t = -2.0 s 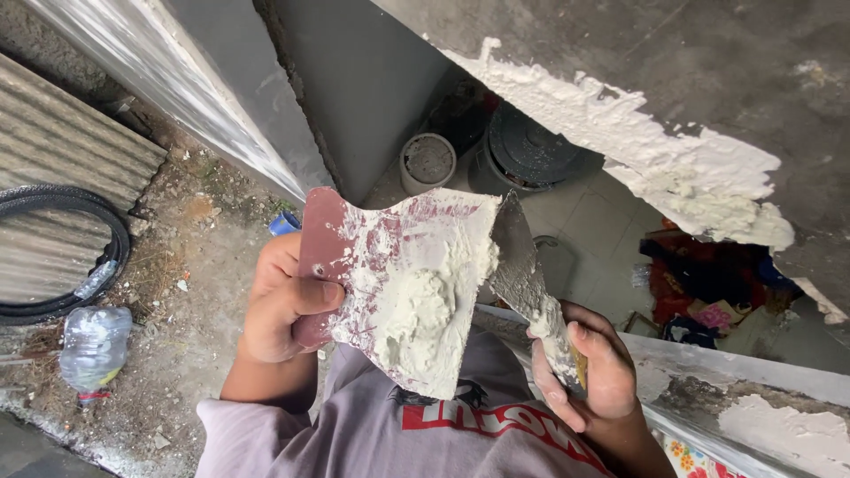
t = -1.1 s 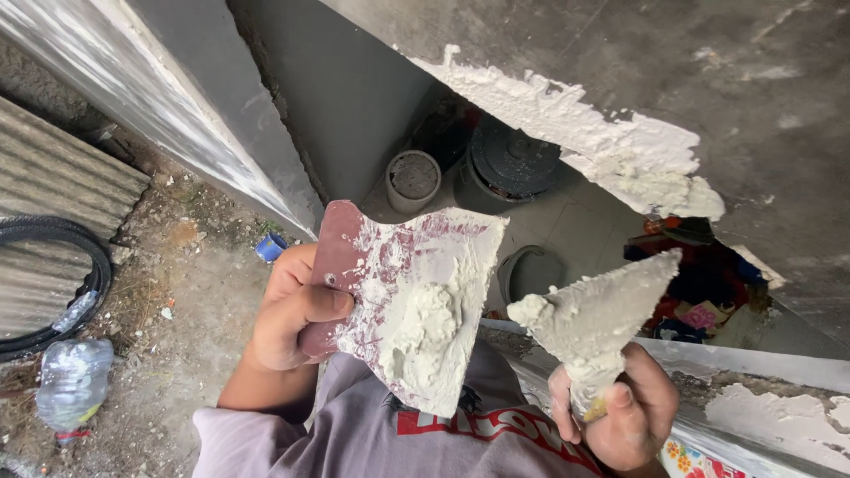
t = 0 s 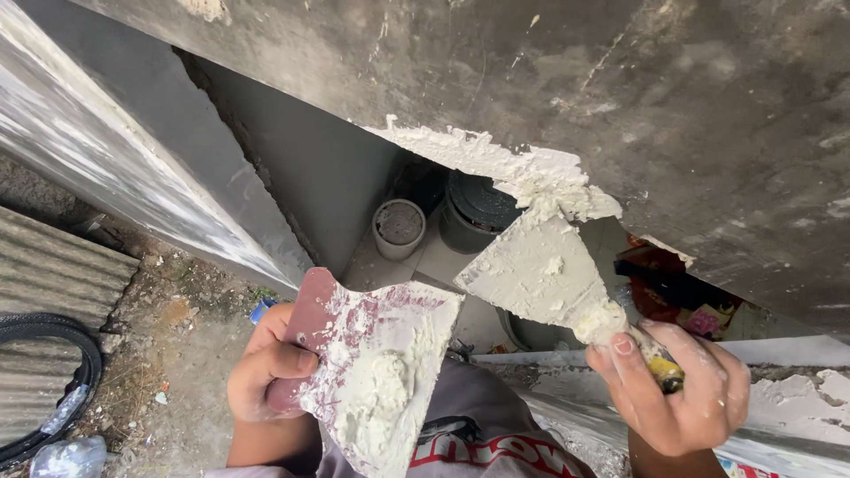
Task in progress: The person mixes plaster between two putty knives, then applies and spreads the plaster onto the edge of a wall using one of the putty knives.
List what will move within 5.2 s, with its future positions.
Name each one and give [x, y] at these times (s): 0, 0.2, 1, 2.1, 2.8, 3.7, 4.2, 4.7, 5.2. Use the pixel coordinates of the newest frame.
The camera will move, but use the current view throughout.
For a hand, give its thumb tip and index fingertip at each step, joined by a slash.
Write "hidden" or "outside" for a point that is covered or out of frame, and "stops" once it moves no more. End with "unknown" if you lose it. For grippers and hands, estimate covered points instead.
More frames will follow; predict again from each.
maroon plastic scraper: [364, 365] [354, 365] [354, 366] [357, 369] [374, 336] [417, 319] [447, 345] [466, 332] [485, 328]
metal putty knife with yellow-black handle: [571, 300] [571, 298] [561, 284] [557, 286] [594, 375] [543, 367] [593, 376] [591, 371] [605, 354]
left hand: [296, 368]/[344, 327] [283, 369]/[335, 328] [283, 369]/[337, 330] [279, 376]/[334, 334] [313, 363]/[347, 324] [380, 352]/[386, 363] [398, 357]/[427, 338] [413, 332]/[445, 312] [427, 322]/[463, 301]
right hand: [594, 341]/[616, 332] [594, 335]/[613, 328] [581, 320]/[597, 311] [573, 321]/[590, 315] [602, 393]/[591, 354] [607, 416]/[576, 411] [627, 432]/[597, 416] [647, 426]/[597, 408] [662, 409]/[613, 391]

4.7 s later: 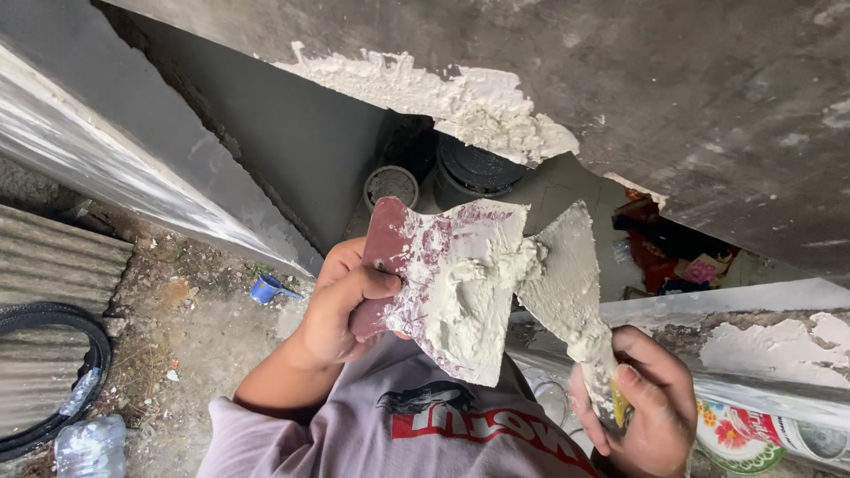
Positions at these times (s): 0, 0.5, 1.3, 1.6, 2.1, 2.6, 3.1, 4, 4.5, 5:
maroon plastic scraper: [441, 281] [460, 277] [475, 297] [474, 301] [441, 302] [444, 308] [448, 313] [449, 310] stops
metal putty knife with yellow-black handle: [578, 316] [593, 298] [671, 344] [616, 302] [638, 253] [622, 246] stops
left hand: [386, 285]/[418, 263] [398, 273]/[436, 250] [412, 276]/[452, 260] [412, 279]/[467, 262] [392, 308]/[393, 283] [385, 286]/[420, 270] [385, 295]/[421, 273] [388, 286]/[436, 269] [391, 292]/[406, 281] [401, 326]/[395, 292]
right hand: [635, 368]/[585, 353] [651, 349]/[602, 336] [618, 365]/[622, 341] [629, 310]/[656, 331] [657, 285]/[650, 281] [643, 273]/[635, 272] [637, 275]/[631, 271] [644, 275]/[635, 272] stops

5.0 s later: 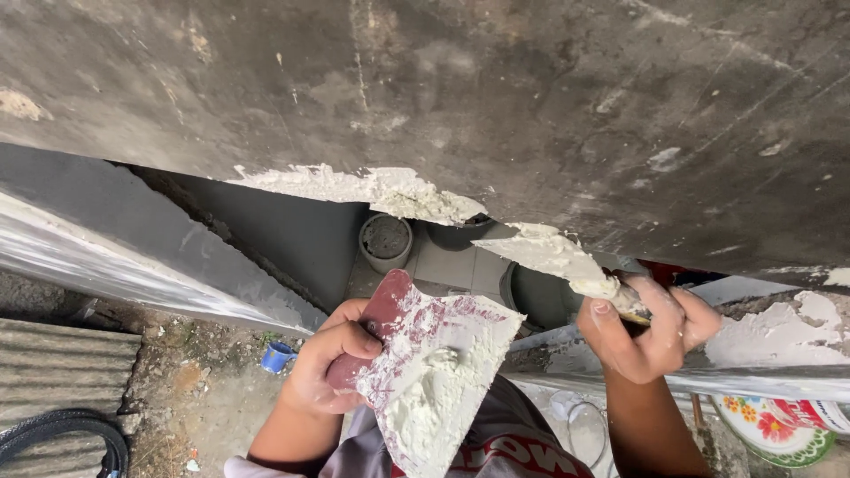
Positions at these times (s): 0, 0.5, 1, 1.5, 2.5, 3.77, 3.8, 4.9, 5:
maroon plastic scraper: [422, 361] [420, 355] [416, 360] [405, 353] [344, 305] [392, 314] [393, 314] [417, 310] [417, 308]
metal putty knife with yellow-black handle: [574, 268] [558, 271] [564, 261] [562, 277] [498, 348] [505, 340] [508, 343] [578, 321] [577, 322]
left hand: [386, 385]/[375, 352] [360, 339]/[376, 324] [365, 383]/[367, 351] [358, 387]/[354, 347] [312, 339]/[321, 332] [355, 334]/[376, 311] [355, 333]/[377, 309] [369, 312]/[396, 291] [369, 311]/[396, 291]
right hand: [603, 291]/[592, 297] [586, 289]/[579, 293] [593, 273]/[582, 288] [589, 277]/[585, 299] [558, 379]/[531, 380] [549, 381]/[532, 376] [551, 383]/[535, 379] [642, 376]/[601, 368] [643, 379]/[596, 366]

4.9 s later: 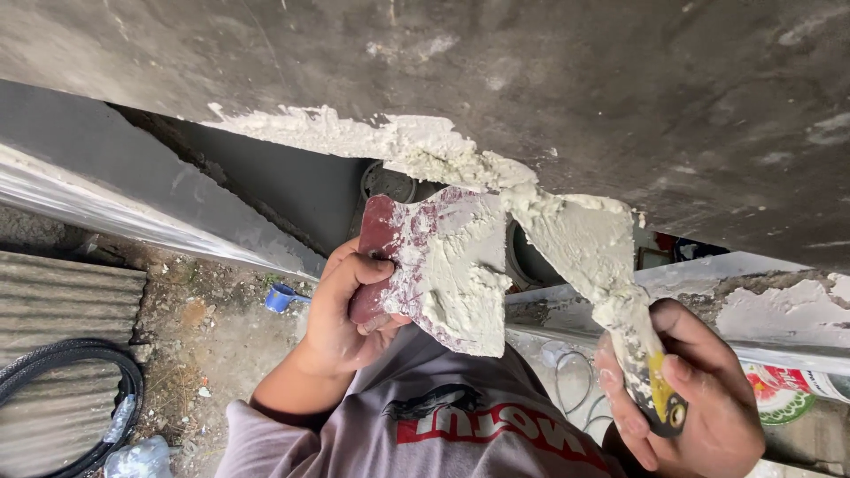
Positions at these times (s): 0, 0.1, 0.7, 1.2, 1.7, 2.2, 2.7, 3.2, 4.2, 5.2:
maroon plastic scraper: [433, 268] [433, 266] [432, 258] [431, 257] [433, 255] [441, 258] [451, 263] [449, 263] [447, 266] [443, 277]
metal putty knife with yellow-black handle: [608, 289] [608, 291] [595, 302] [604, 316] [667, 325] [701, 341] [698, 332] [665, 302] [672, 346] [614, 313]
right hand: [677, 352]/[628, 340] [680, 356]/[623, 337] [664, 396]/[585, 320] [666, 430]/[587, 328] [766, 426]/[640, 355] [797, 430]/[655, 340] [801, 418]/[689, 384] [757, 400]/[659, 353] [722, 476]/[652, 377] [562, 341]/[614, 319]

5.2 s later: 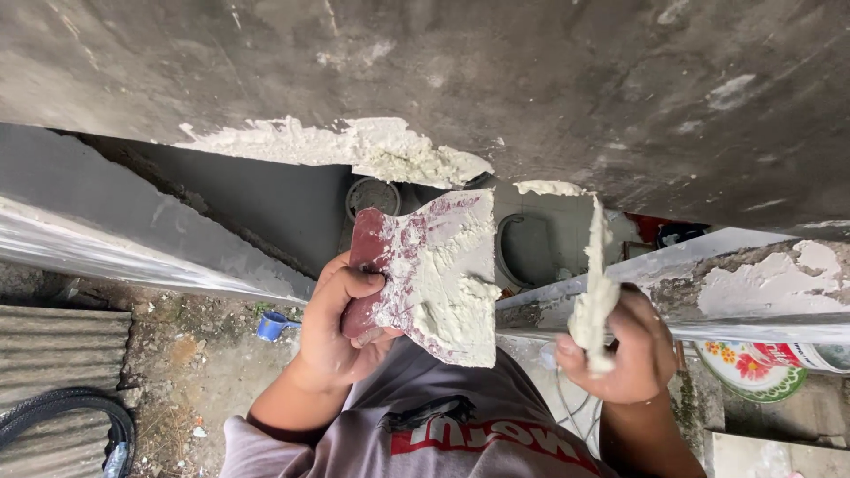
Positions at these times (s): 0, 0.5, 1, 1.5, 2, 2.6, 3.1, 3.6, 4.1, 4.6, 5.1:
maroon plastic scraper: [425, 276] [415, 274] [414, 282] [413, 281] [408, 283] [414, 282] [406, 283] [390, 288] [400, 285] [384, 266] [363, 252]
metal putty knife with yellow-black handle: [595, 295] [595, 306] [622, 246] [628, 247] [643, 250] [583, 291] [521, 287] [541, 268] [508, 268] [546, 256] [532, 280]
left hand: [369, 281]/[400, 256] [363, 279]/[391, 254] [361, 285]/[395, 260] [359, 284]/[392, 259] [355, 287]/[391, 257] [359, 294]/[397, 261] [352, 296]/[386, 261] [335, 294]/[369, 260] [353, 299]/[383, 269] [338, 288]/[362, 258] [338, 286]/[344, 286]
right hand: [549, 328]/[595, 301] [610, 277]/[652, 266] [625, 273]/[681, 239] [644, 259]/[688, 240] [672, 257]/[708, 239] [613, 316]/[603, 275] [561, 300]/[557, 310] [566, 292]/[558, 272] [539, 272]/[546, 265] [565, 296]/[557, 278] [587, 322]/[557, 313]

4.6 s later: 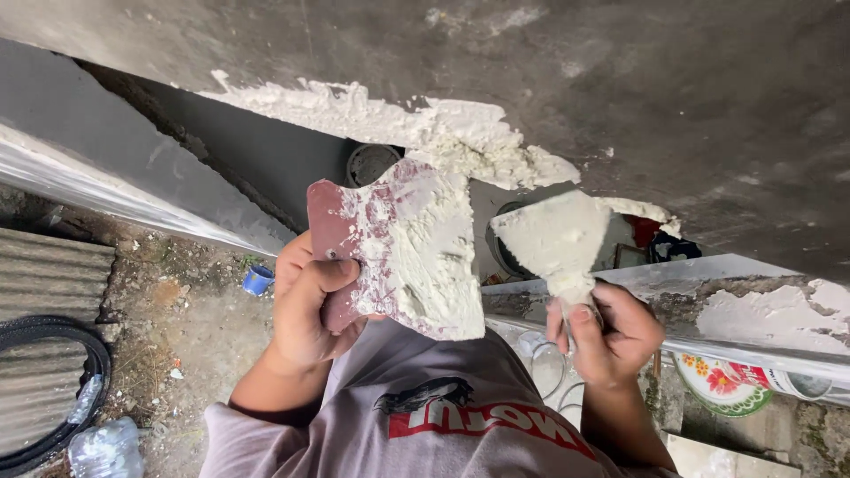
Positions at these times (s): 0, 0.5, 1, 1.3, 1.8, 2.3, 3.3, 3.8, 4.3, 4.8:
maroon plastic scraper: [396, 252] [375, 234] [406, 247] [436, 270] [464, 294] [430, 295] [432, 309] [425, 314] [420, 305] [410, 299]
metal putty knife with yellow-black handle: [563, 263] [545, 286] [554, 281] [606, 358] [631, 296] [634, 277] [643, 254] [646, 259] [637, 280] [642, 269]
left hand: [344, 270]/[373, 241] [343, 267]/[350, 268] [378, 281]/[391, 281] [387, 288]/[415, 261] [411, 295]/[443, 277] [375, 297]/[413, 274] [370, 312]/[420, 279] [364, 313]/[414, 280] [356, 308]/[406, 273] [344, 306]/[395, 261]
right hand: [578, 308]/[570, 288] [600, 339]/[566, 324] [592, 338]/[562, 323] [597, 384]/[597, 349] [648, 304]/[661, 342] [641, 297]/[644, 319] [655, 268]/[647, 290] [663, 274]/[649, 293] [650, 280]/[645, 304] [660, 280]/[652, 299]

